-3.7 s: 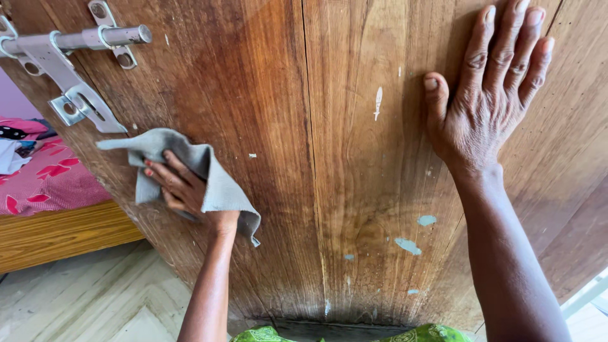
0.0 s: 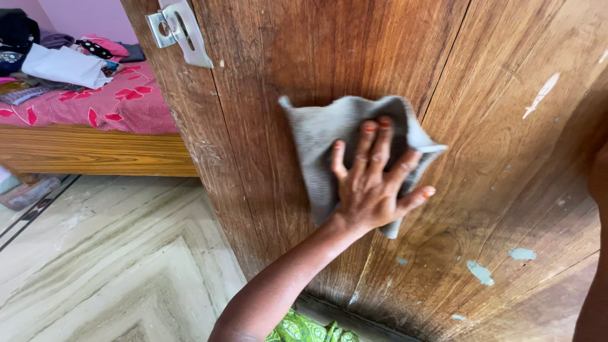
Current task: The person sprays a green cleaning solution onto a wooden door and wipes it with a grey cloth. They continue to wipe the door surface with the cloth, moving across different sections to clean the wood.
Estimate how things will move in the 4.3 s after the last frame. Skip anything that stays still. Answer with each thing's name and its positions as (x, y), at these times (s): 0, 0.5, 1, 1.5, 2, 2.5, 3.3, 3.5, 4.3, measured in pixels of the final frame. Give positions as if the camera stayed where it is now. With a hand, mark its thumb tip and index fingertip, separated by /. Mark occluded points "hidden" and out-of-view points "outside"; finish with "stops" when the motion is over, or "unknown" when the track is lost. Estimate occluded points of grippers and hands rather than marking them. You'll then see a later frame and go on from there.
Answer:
grey cloth: (353, 157) (355, 125) (220, 171) (273, 108) (347, 58) (229, 97) (435, 102) (413, 97) (303, 66)
left hand: (428, 190)/(413, 137) (405, 145)/(406, 100) (227, 147)/(200, 133) (324, 95)/(285, 59) (433, 86)/(420, 23) (267, 89)/(239, 51) (508, 159)/(513, 95) (460, 130)/(475, 78) (353, 66)/(319, 18)

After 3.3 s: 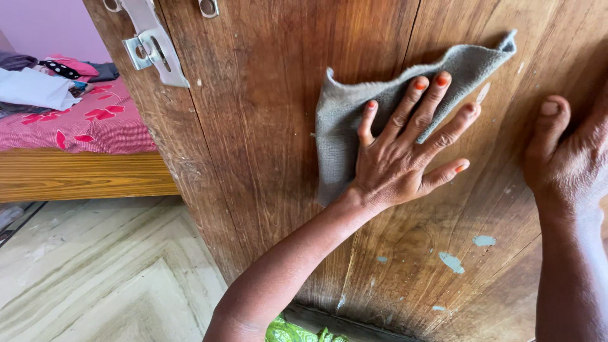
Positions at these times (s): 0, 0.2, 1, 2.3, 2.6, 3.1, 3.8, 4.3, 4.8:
grey cloth: (394, 114) (374, 111) (276, 89) (305, 114) (303, 114) (374, 125) (366, 114) (389, 81) outside
left hand: (458, 159)/(456, 105) (416, 137)/(422, 94) (320, 87)/(287, 47) (348, 124)/(306, 64) (351, 124)/(310, 60) (395, 147)/(372, 75) (332, 116)/(295, 63) (292, 119)/(264, 75) (290, 118)/(261, 75)
right hand: (557, 120)/outside (558, 124)/outside (546, 127)/outside (362, 111)/(389, 60) (355, 90)/(368, 85) (486, 98)/(496, 85) (352, 113)/(357, 77) (336, 80)/(352, 18) outside

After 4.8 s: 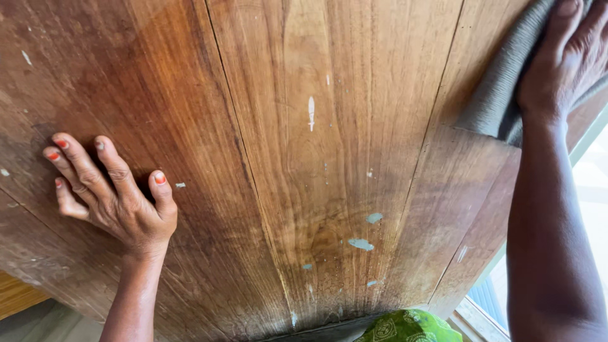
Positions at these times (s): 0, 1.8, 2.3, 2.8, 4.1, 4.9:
grey cloth: (527, 76) (401, 210) (327, 236) (505, 195) (422, 201) (368, 223)
right hand: (578, 28)/(596, 7) (375, 212)/(398, 192) (317, 246)/(308, 229) (502, 186)/(530, 185) (410, 196)/(438, 176) (337, 224)/(354, 203)

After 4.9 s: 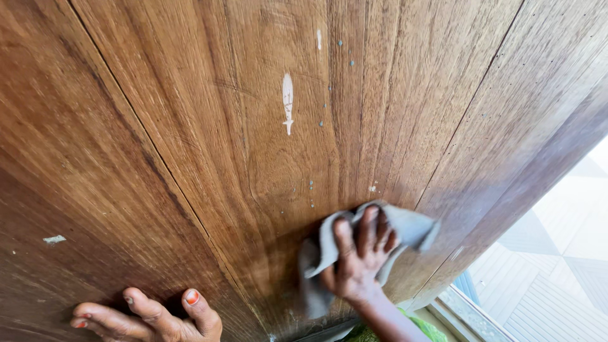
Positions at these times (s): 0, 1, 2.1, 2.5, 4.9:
grey cloth: (363, 249) (508, 204) (287, 313) (267, 270) hidden
left hand: (188, 298)/(127, 290) (190, 294)/(132, 288) (192, 297)/(144, 285) (183, 311)/(148, 290) (190, 323)/(156, 303)
right hand: (322, 251)/(343, 223) (515, 193)/(547, 185) (271, 327)/(239, 321) (235, 300)/(195, 278) unknown

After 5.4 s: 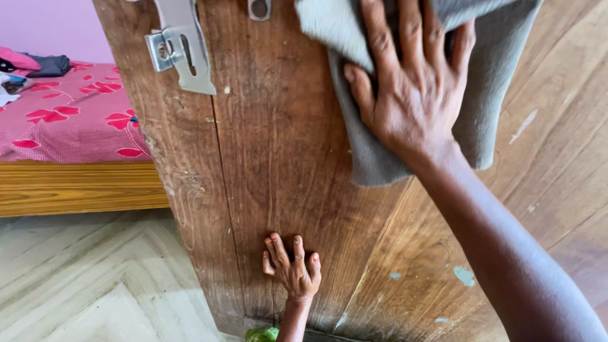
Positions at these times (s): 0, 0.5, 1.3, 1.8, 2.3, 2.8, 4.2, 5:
grey cloth: (418, 76) (310, 199) (302, 118) outside outside (394, 265) (457, 170) outside
left hand: (315, 255)/(297, 234) (308, 255)/(288, 235) (299, 254)/(278, 236) (301, 258)/(281, 239) (300, 254)/(280, 236) (301, 259)/(281, 241) (290, 258)/(270, 240) (317, 258)/(291, 235)
right hand: (351, 72)/(372, 8) (274, 212)/(251, 180) (260, 135)/(245, 88) outside outside (366, 262)/(374, 236) (397, 174)/(413, 132) (588, 196)/outside

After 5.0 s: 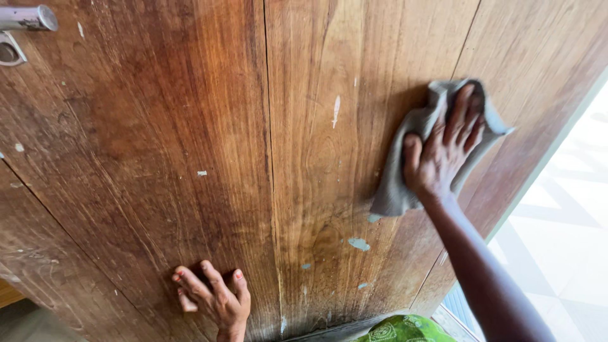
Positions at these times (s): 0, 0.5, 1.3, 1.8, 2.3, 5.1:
grey cloth: (439, 147) (346, 103) (560, 99) (438, 208) (367, 96) (334, 69)
left hand: (238, 270)/(203, 259) (275, 175)/(249, 137) (273, 112)/(244, 61) (273, 111)/(244, 61) (282, 122)/(260, 72) (248, 166)/(215, 127)
right hand: (409, 136)/(440, 96) (297, 119)/(301, 63) (552, 85)/(597, 66) (419, 194)/(452, 171) (326, 100)/(340, 46) (255, 61)/(271, 12)

